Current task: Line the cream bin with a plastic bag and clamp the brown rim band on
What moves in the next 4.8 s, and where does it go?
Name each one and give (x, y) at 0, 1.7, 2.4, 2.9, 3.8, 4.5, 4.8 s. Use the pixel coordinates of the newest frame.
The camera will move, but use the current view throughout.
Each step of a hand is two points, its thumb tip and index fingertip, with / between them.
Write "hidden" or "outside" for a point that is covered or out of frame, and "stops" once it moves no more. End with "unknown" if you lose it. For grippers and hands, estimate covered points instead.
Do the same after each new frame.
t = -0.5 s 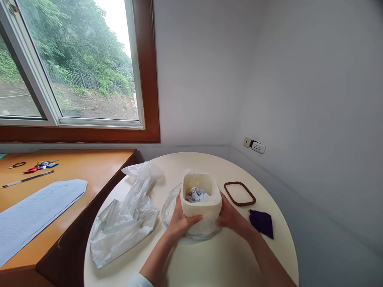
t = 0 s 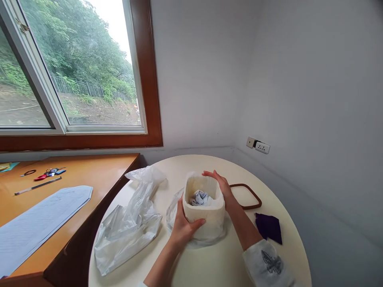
cream plastic bin: (203, 207) (204, 203) (200, 200) stops
brown rim band: (245, 196) (245, 196) (245, 196) (246, 195) (227, 187) (229, 184) (228, 183)
translucent white liner bag: (203, 234) (206, 229) (203, 227) stops
crumpled white paper: (200, 198) (202, 195) (198, 190) stops
right hand: (215, 170)/(206, 172) (217, 197)/(206, 195) (213, 200)/(206, 195) (235, 200)/(236, 191) (227, 198)/(224, 197) (227, 194)/(225, 193) (227, 193)/(227, 193)

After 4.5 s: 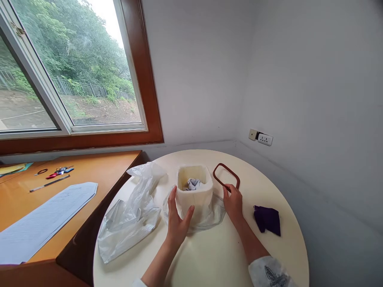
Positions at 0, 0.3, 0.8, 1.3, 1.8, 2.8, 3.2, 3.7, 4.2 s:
brown rim band: (226, 177) (225, 176) (225, 177) (225, 177) (225, 178) (212, 145) (199, 142) (190, 155) (188, 158)
left hand: (191, 205)/(175, 187) (190, 205)/(176, 188) (189, 205)/(176, 190) (189, 204)/(176, 190) (189, 205)/(176, 190) (173, 167)/(164, 157) (172, 159)/(162, 145) (181, 171)/(179, 155) (186, 179)/(183, 170)
right hand: (225, 188)/(223, 186) (225, 187)/(224, 186) (226, 185)/(226, 188) (226, 185)/(226, 188) (226, 185)/(226, 188) (223, 159)/(218, 162) (213, 153)/(210, 163) (201, 169)/(202, 171) (202, 175)/(200, 175)

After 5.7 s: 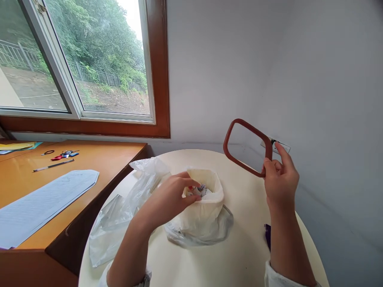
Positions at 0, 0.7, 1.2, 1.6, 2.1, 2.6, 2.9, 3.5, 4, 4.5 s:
brown rim band: (248, 148) (234, 160) (214, 161) (206, 165) (205, 171) (206, 174) (207, 175) (206, 178) (205, 181) (204, 181)
left hand: (201, 194)/(203, 189) (204, 198)/(200, 205) (209, 185)/(204, 166) (199, 180)/(194, 179) (197, 183)/(193, 183) (196, 183)/(195, 176) (197, 185)/(196, 178) (196, 189)/(195, 181) (196, 196)/(194, 186) (194, 199)/(193, 187)
right hand: (265, 159)/(272, 145) (251, 163)/(247, 163) (229, 169)/(222, 168) (214, 179)/(207, 170) (223, 178)/(218, 171) (223, 182)/(216, 182) (224, 184)/(217, 185) (224, 191)/(216, 186) (224, 195)/(216, 188) (224, 196)/(216, 187)

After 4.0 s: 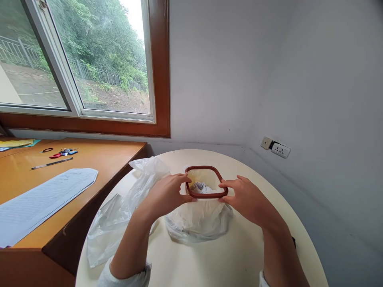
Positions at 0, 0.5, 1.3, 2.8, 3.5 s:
left hand: (197, 197)/(194, 186) (194, 199)/(193, 187) (195, 198)/(193, 187) (199, 198)/(201, 205) (192, 190)/(187, 166)
right hand: (225, 196)/(217, 189) (225, 197)/(216, 188) (226, 188)/(216, 184) (220, 196)/(213, 204) (222, 181)/(218, 169)

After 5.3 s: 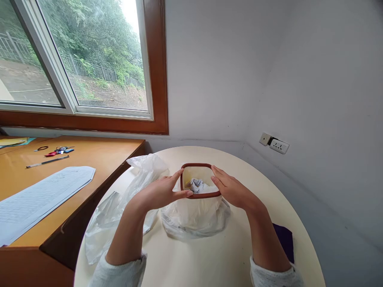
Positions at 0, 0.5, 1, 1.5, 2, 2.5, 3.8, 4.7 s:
cream plastic bin: (200, 200) (200, 200) (198, 201) (185, 186) (178, 178) (179, 174) stops
brown rim band: (200, 180) (201, 180) (201, 181) (188, 170) (180, 164) (179, 161) stops
purple cloth: (285, 241) (285, 241) (285, 241) (285, 241) (285, 241) (285, 241) (171, 232) (161, 222)
translucent white liner bag: (196, 226) (196, 226) (195, 226) (181, 209) (176, 200) (178, 195) stops
crumpled white paper: (197, 186) (197, 186) (196, 187) (184, 176) (178, 168) stops
right hand: (214, 175)/(213, 166) (213, 176)/(212, 166) (218, 189)/(212, 179) (198, 185)/(197, 170) (187, 177)/(191, 162) (194, 184)/(202, 167) (173, 249)/(178, 222) (172, 229)/(171, 214)

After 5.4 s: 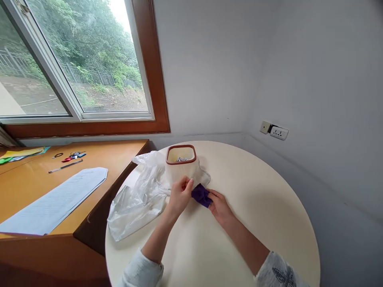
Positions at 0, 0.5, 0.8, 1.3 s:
left hand: (195, 181)/(192, 190) (209, 194)/(209, 193) (203, 189)/(204, 189) (203, 190)/(205, 198)

